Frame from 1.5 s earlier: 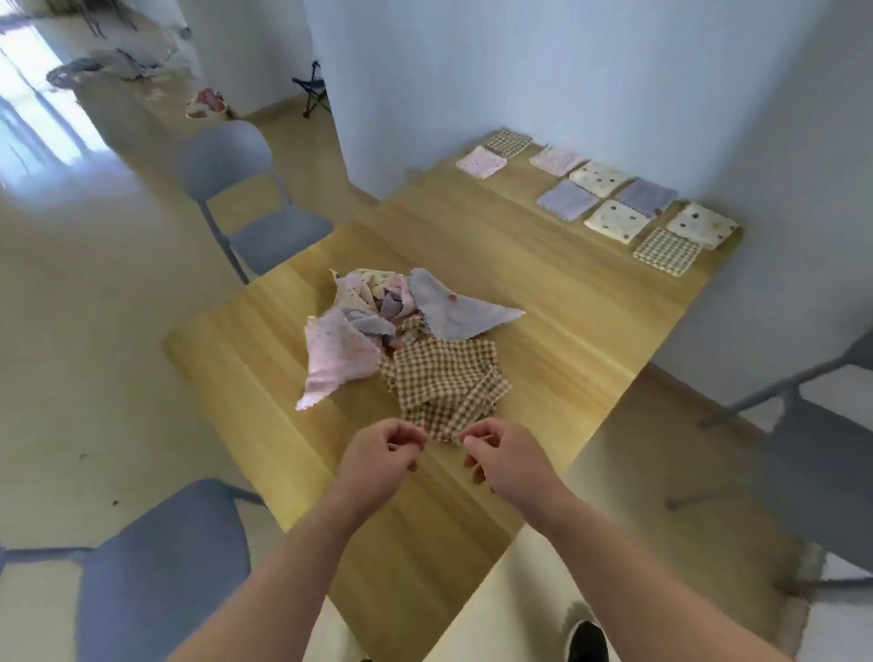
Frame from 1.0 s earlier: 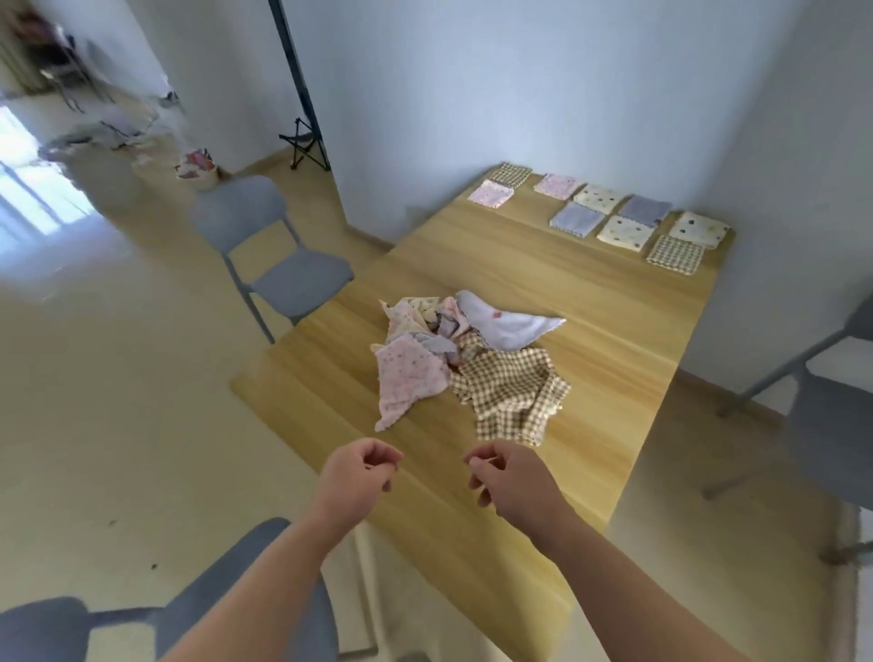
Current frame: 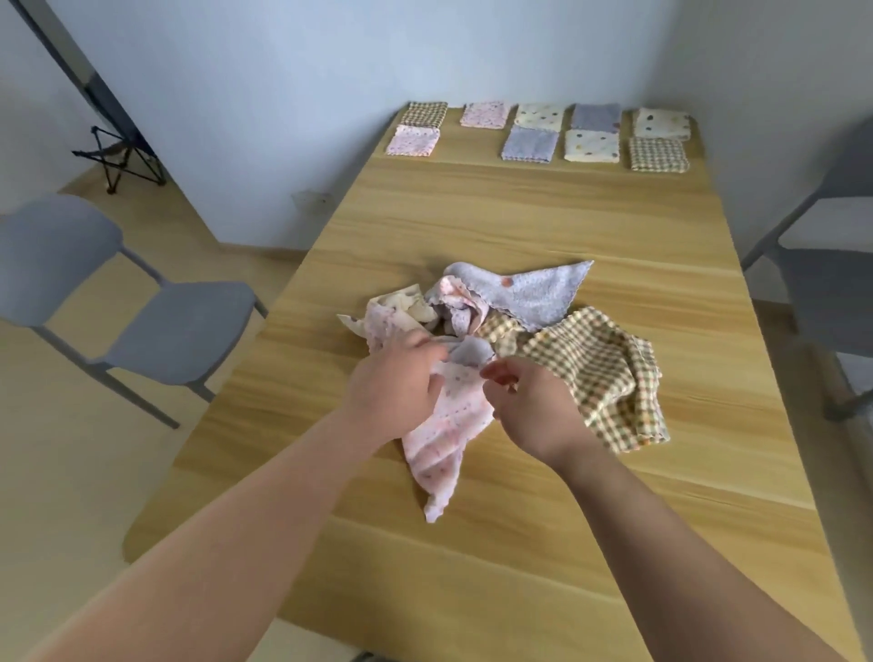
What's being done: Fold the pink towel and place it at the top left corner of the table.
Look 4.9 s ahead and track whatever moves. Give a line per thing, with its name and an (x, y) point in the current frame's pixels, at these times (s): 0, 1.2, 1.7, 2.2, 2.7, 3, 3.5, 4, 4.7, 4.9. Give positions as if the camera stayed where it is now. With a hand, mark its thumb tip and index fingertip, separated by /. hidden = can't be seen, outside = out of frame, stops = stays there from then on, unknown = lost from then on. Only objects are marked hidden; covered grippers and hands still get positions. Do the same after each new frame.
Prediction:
pink dotted towel: (445, 430) outside (116, 577) (190, 581) (235, 555) (268, 506) (264, 514) (233, 543) (246, 547) (255, 552)
left hand: (438, 369)/(445, 351) outside (22, 464)/(27, 457) (123, 589)/(112, 589) (162, 520)/(169, 520) (195, 473)/(201, 469) (208, 484)/(210, 480) (165, 494)/(175, 472) (168, 520)/(168, 513) (168, 517)/(161, 512)
right hand: (490, 382)/(479, 375) (64, 599)/outside (182, 493)/(199, 524) (290, 601)/(283, 610) (317, 539)/(310, 548) (332, 486)/(338, 470) (324, 504)/(318, 482) (286, 530)/(311, 534) (320, 517)/(322, 521) (339, 514)/(340, 511)

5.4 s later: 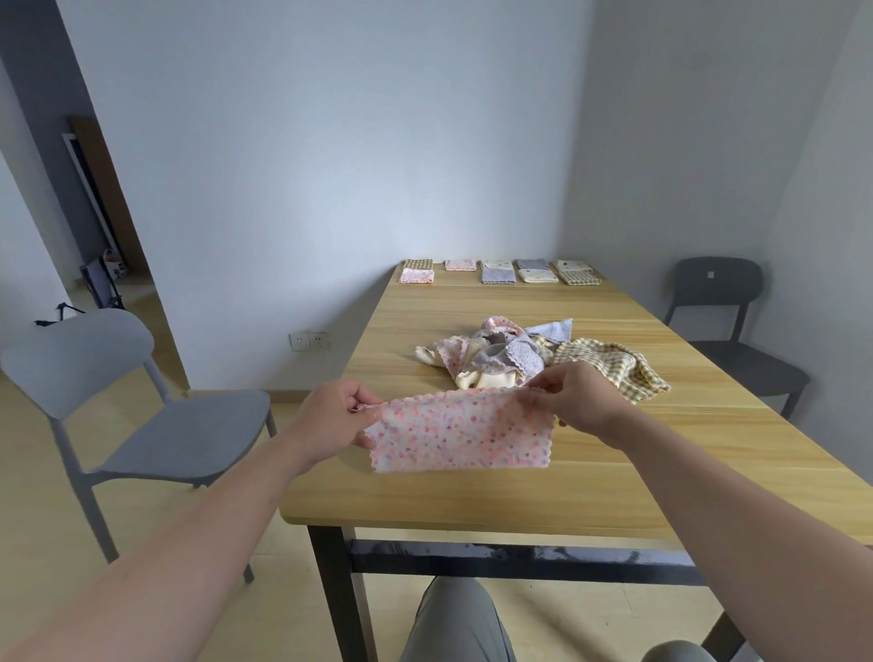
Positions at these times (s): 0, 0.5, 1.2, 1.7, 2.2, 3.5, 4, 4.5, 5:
pink dotted towel: (461, 431) (465, 440) (452, 445) (455, 451) (460, 455) (471, 454) (455, 462) (450, 472) (442, 476)
left hand: (376, 412)/(376, 412) (403, 430)/(403, 420) (395, 417)/(395, 412) (396, 474)/(406, 465) (440, 428)/(443, 405) (510, 483)/(461, 422) (570, 503)/(514, 428) (403, 442)/(413, 416) (416, 449)/(427, 422)
right hand: (516, 394)/(524, 400) (521, 410)/(527, 413) (515, 409)/(516, 412) (525, 462)/(513, 463) (476, 431)/(469, 412) (510, 402)/(518, 403) (501, 388)/(508, 382) (463, 422)/(462, 405) (436, 437)/(440, 421)

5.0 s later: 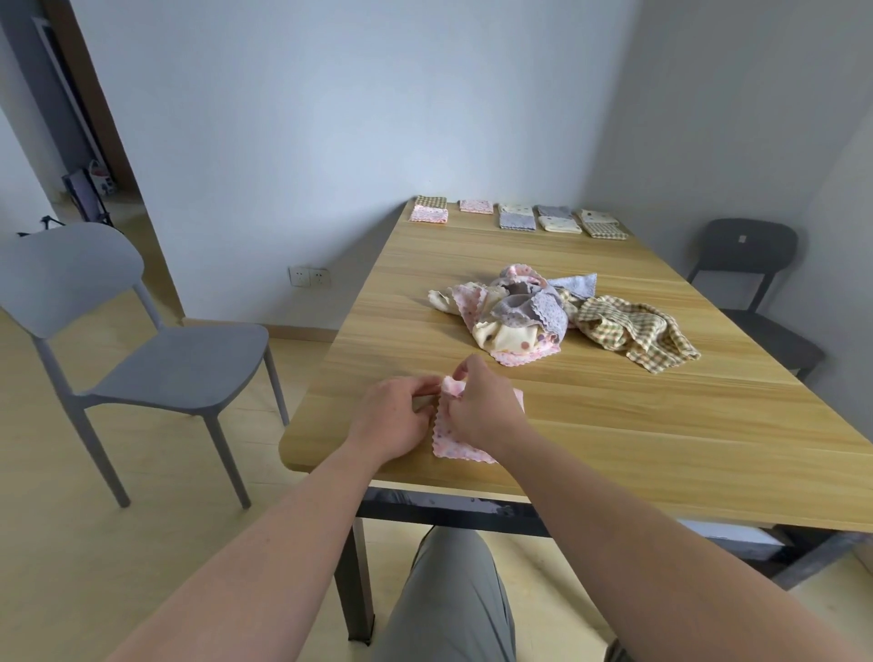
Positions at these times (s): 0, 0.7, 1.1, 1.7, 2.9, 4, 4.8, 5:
pink dotted towel: (456, 431) (483, 426) (474, 434) (449, 287) (413, 227) (478, 218) stops
left hand: (429, 401)/(442, 373) (478, 429)/(478, 392) (459, 393)/(475, 373) (464, 222)/(445, 241) (381, 163)/(397, 164) (462, 186)/(467, 191) (468, 223)/(464, 217) (480, 244)/(481, 239)
right hand: (453, 391)/(458, 374) (500, 414)/(503, 386) (510, 403)/(511, 395) (462, 237)/(496, 243) (420, 182)/(425, 191) (466, 204)/(468, 209) (460, 238)/(463, 240) (496, 266)/(499, 267)

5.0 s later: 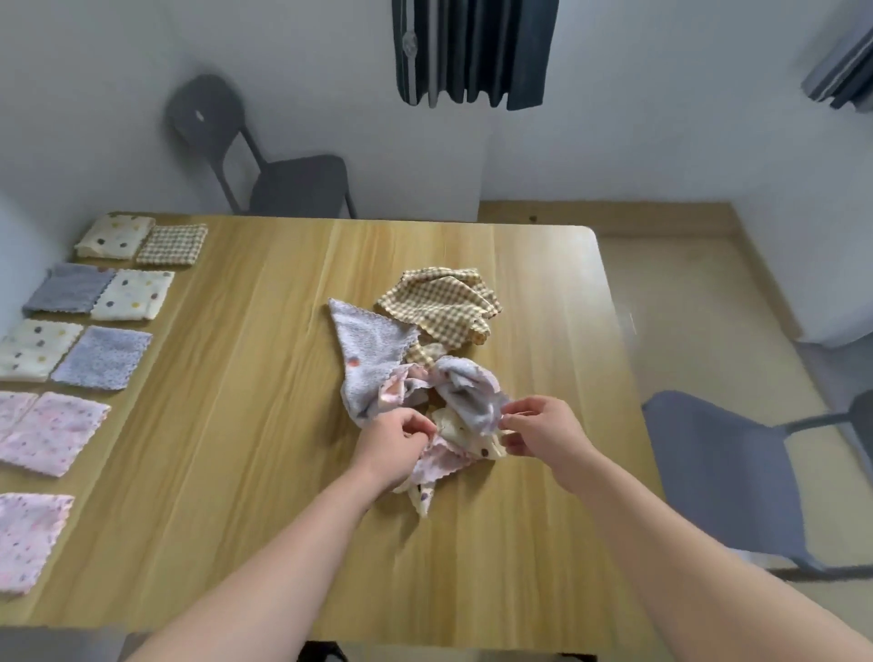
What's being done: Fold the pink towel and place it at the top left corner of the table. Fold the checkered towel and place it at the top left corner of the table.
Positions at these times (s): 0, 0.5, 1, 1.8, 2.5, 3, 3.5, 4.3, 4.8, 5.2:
brown checkered towel: (442, 303) (442, 303) (436, 307) (511, 309) (599, 341) (598, 364) (588, 382) (509, 423) (540, 417) (536, 416)
left hand: (422, 437)/(436, 436) (505, 409)/(521, 402) (499, 349)/(510, 340) (571, 303)/(553, 308) (694, 336)/(679, 347) (689, 372)/(686, 360) (694, 429)/(685, 400) (560, 468)/(547, 482) (619, 473)/(630, 463) (632, 473)/(628, 465)
right hand: (506, 424)/(503, 420) (596, 383)/(584, 387) (506, 300)/(486, 283) (558, 251)/(549, 263) (727, 316)/(699, 321) (735, 354)/(710, 338) (713, 332)/(686, 323) (557, 359)/(551, 358) (594, 353)/(599, 367) (601, 351)/(600, 367)

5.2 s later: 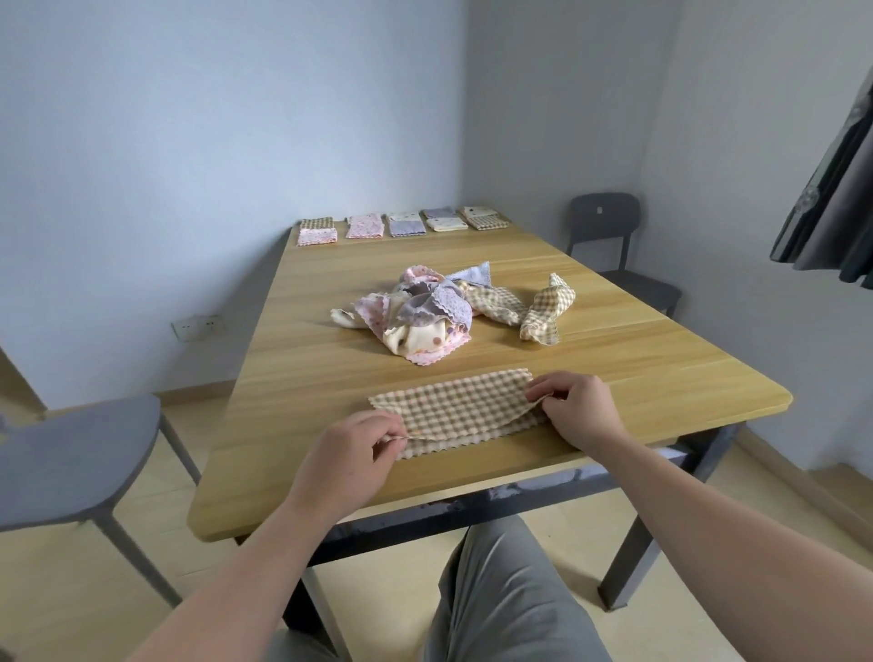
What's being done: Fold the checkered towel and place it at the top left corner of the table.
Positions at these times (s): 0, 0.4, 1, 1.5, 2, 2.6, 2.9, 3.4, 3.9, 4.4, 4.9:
brown checkered towel: (460, 411) (458, 411) (459, 411) (461, 407) (480, 406) (452, 403) (462, 400) (474, 402) (428, 418) (447, 407) (442, 414)
left hand: (398, 442)/(405, 434) (397, 444)/(401, 442) (416, 451)/(397, 458) (455, 408)/(438, 378) (487, 416)/(443, 374) (519, 431)/(459, 374) (508, 437)/(449, 369) (558, 427)/(485, 370) (399, 395)/(408, 373) (395, 402)/(401, 374) (421, 387)/(420, 365)
right hand: (556, 401)/(528, 400) (554, 401)/(534, 407) (537, 401)/(542, 423) (464, 398)/(461, 372) (524, 383)/(540, 376) (468, 344)/(471, 335) (487, 345)/(483, 334) (506, 338)/(495, 334) (460, 399)/(428, 368) (426, 407)/(407, 375) (461, 366)/(450, 354)

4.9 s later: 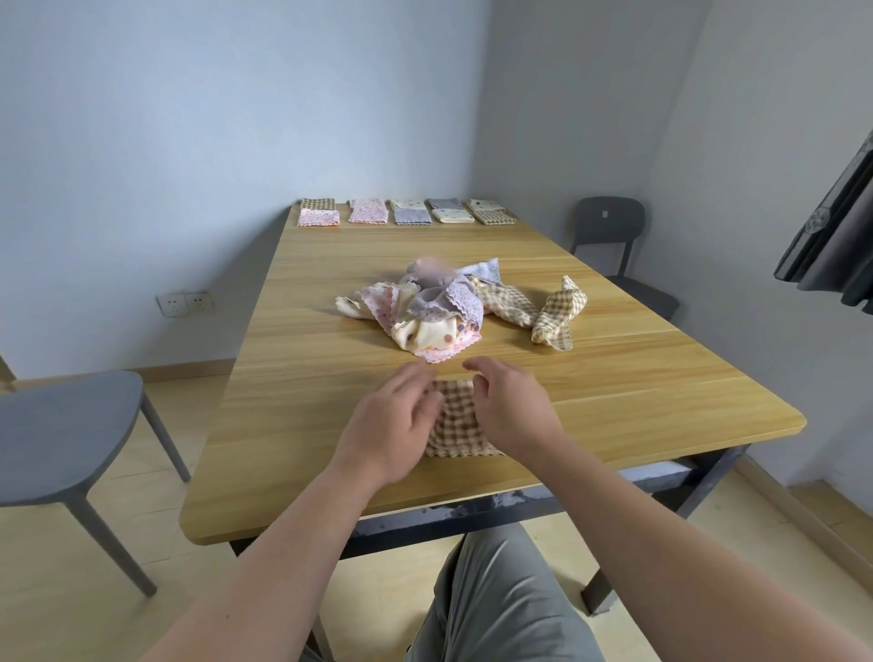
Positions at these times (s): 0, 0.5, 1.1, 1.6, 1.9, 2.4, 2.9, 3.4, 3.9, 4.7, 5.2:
brown checkered towel: (457, 419) (468, 420) (478, 420) (450, 402) (376, 346) (215, 136) (248, 112) (282, 146) (301, 178) (316, 193) (311, 193)
left hand: (438, 390)/(435, 365) (450, 404)/(451, 371) (457, 394)/(452, 370) (432, 398)/(440, 384) (369, 330)/(370, 336) (225, 157)/(233, 174) (258, 125)/(262, 137) (271, 169)/(280, 161) (297, 196)/(305, 192) (312, 214)/(316, 211) (360, 218)/(365, 220)
right hand: (480, 369)/(467, 355) (484, 398)/(482, 370) (506, 392)/(506, 390) (465, 366)/(468, 353) (392, 329)/(387, 311) (252, 148)/(269, 171) (283, 179)/(290, 194) (302, 187)/(308, 192) (311, 210)/(312, 209) (335, 226)/(342, 237) (362, 231)/(360, 227)

